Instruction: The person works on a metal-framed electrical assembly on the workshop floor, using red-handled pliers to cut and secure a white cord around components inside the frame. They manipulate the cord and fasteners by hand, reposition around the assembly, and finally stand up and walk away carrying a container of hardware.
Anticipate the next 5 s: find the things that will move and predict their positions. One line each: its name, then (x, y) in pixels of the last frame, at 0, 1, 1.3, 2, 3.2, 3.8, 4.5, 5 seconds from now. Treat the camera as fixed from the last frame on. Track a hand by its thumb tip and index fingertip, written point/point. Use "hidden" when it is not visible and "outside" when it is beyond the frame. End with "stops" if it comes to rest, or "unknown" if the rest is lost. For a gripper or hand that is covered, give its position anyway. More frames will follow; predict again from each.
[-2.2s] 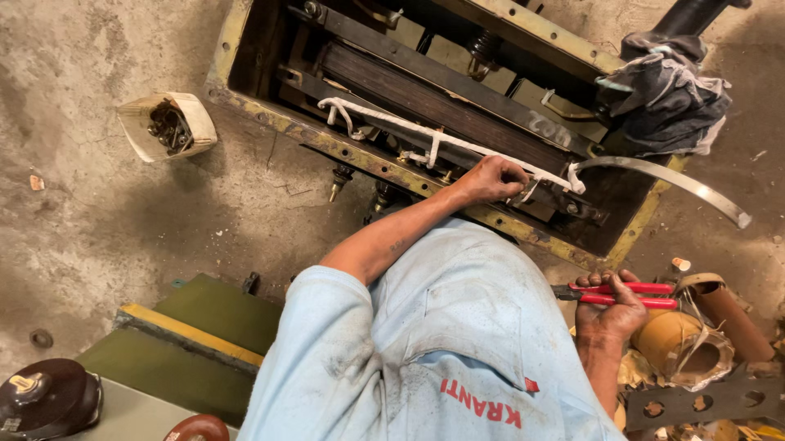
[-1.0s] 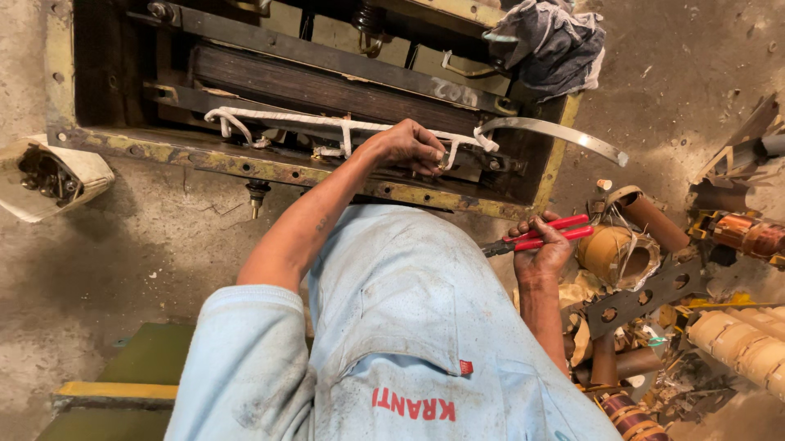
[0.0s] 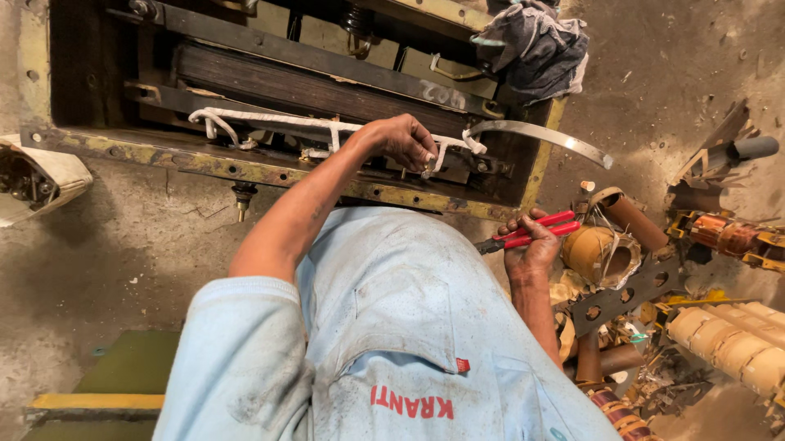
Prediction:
red-handled pliers: (525, 234) (520, 241) (522, 240) (518, 239) (506, 229) (509, 226) (514, 209) (501, 228)
left hand: (430, 160)/(433, 159) (420, 172)/(426, 174) (415, 182)/(424, 181) (417, 174)/(427, 171) (417, 172)/(429, 170) (424, 168)/(431, 169) (453, 206)/(462, 175) (485, 246)/(467, 221)
right hand: (525, 220)/(534, 211) (524, 226)/(533, 220) (525, 225)/(534, 218) (522, 223)/(531, 216) (512, 211)/(520, 202) (511, 208)/(520, 199) (554, 207)/(552, 189) (503, 232)/(574, 208)

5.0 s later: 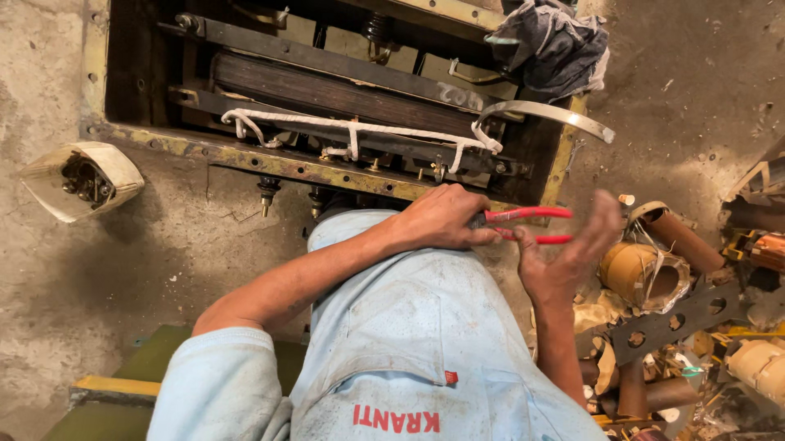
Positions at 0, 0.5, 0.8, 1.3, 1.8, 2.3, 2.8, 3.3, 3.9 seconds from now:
red-handled pliers: (513, 223) (487, 227) (504, 212) (489, 197) (483, 179) (486, 178) (495, 198) (475, 210) (480, 207)
left hand: (495, 240)/(479, 217) (480, 195)/(471, 188) (442, 155)/(447, 144) (445, 154)/(454, 152) (453, 160)/(458, 149) (452, 160)/(461, 145) (455, 179)/(471, 170) (454, 192)/(462, 178) (443, 184)/(454, 175)
right hand: (512, 225)/(585, 197) (479, 243)/(492, 234) (485, 227)/(487, 225) (492, 227)/(484, 198) (506, 210)/(503, 177) (507, 206)/(511, 185) (505, 232)/(499, 215) (498, 245)/(464, 217) (489, 239)/(479, 218)

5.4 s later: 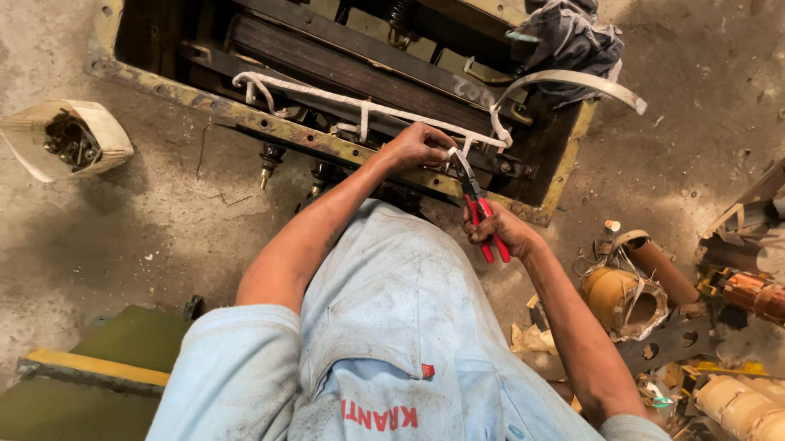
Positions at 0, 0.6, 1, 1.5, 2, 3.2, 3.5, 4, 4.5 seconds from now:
red-handled pliers: (477, 205) (500, 199) (490, 187) (498, 186) (494, 188) (494, 189) (496, 186) stops
left hand: (450, 158)/(460, 148) (440, 158)/(441, 158) (434, 163)/(435, 161) (428, 182)/(428, 174) (430, 168)/(434, 165) (432, 155)/(441, 150) (428, 169)/(433, 158) stops
right hand: (475, 238)/(467, 217) (472, 208)/(481, 208) (467, 199)/(477, 195) (476, 195)/(479, 193) (473, 195)/(474, 194) (476, 193)/(477, 192) stops

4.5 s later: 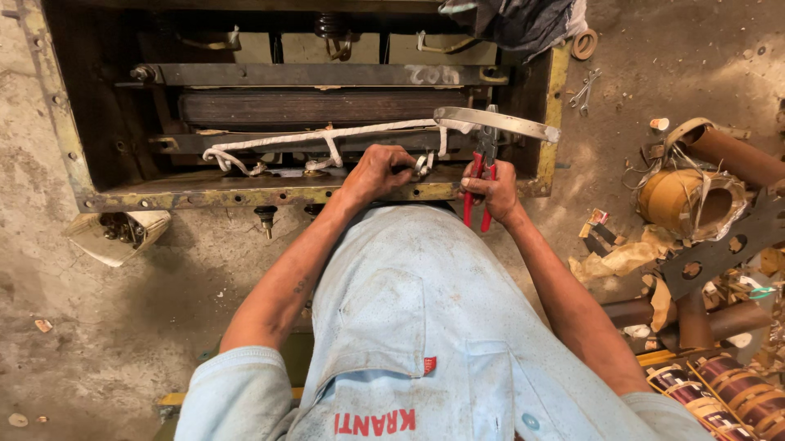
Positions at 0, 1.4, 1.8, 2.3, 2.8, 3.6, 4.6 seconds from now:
red-handled pliers: (483, 167) (483, 168) (483, 166) (483, 164) (484, 163) (485, 163) (445, 146)
left hand: (407, 173)/(417, 165) (412, 163)/(416, 158) (411, 173)/(415, 165) (417, 173)/(420, 160) (425, 169)/(409, 163) (411, 172)/(415, 164) (409, 167)/(416, 162)
right hand: (464, 180)/(466, 180) (467, 179)/(467, 177) (466, 177)/(466, 176) (466, 178)/(466, 175) (469, 173)/(469, 173) (469, 170)/(468, 172) (430, 173)/(435, 171)

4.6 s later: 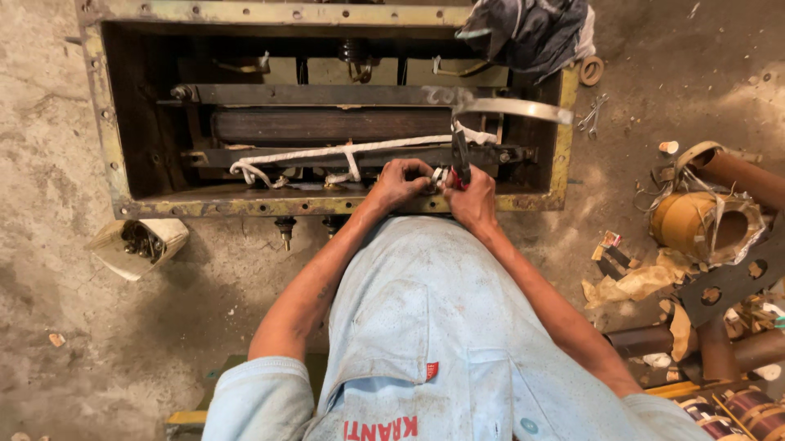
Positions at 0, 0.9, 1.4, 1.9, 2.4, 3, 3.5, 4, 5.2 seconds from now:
red-handled pliers: (460, 160) (456, 172) (469, 188) (475, 187) stops

